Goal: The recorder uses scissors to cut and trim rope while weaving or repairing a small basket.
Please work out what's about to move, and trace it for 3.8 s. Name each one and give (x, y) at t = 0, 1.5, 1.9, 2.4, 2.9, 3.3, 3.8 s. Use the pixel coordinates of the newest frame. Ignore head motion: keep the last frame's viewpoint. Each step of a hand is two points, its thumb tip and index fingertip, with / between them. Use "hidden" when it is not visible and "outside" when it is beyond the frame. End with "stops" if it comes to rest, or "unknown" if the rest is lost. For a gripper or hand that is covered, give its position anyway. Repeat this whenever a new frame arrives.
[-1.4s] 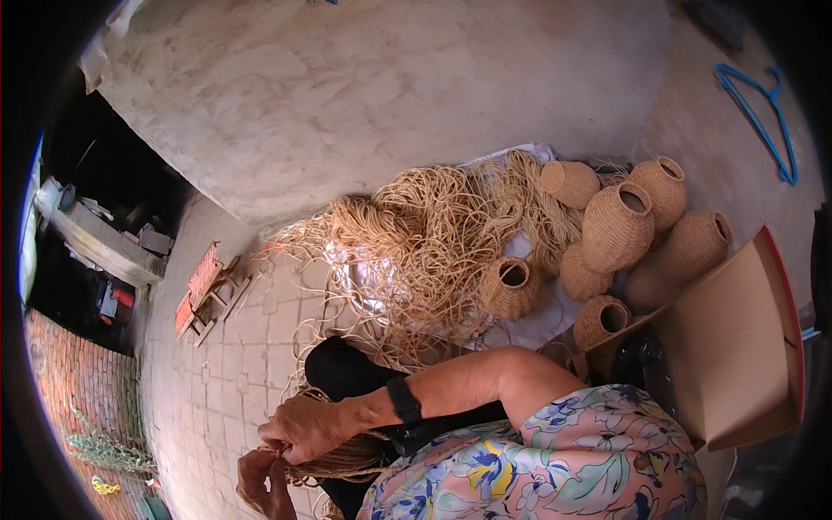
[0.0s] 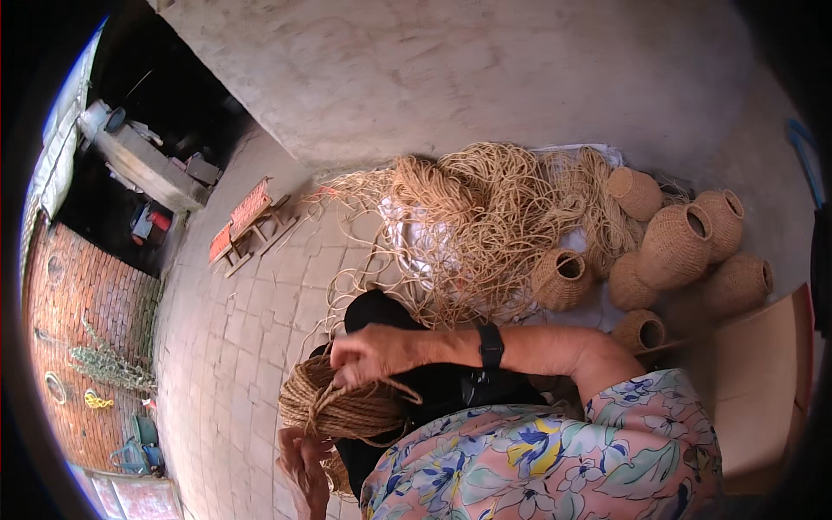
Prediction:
bundle of tan rope: (341, 399) (266, 318) (166, 373) (190, 409) (242, 418) (287, 417) (303, 422)
left hand: (304, 437)/(305, 436) (322, 353)/(274, 331) (160, 394)/(135, 390) (202, 420)/(182, 417) (259, 431)/(241, 429) (295, 436)/(280, 429) (303, 470)/(295, 462)
right hand: (343, 384)/(343, 368) (289, 349)/(283, 307) (340, 325)/(336, 313) (386, 318)/(381, 316) (375, 338)/(371, 336) (407, 321)/(402, 320) (373, 339)/(366, 338)

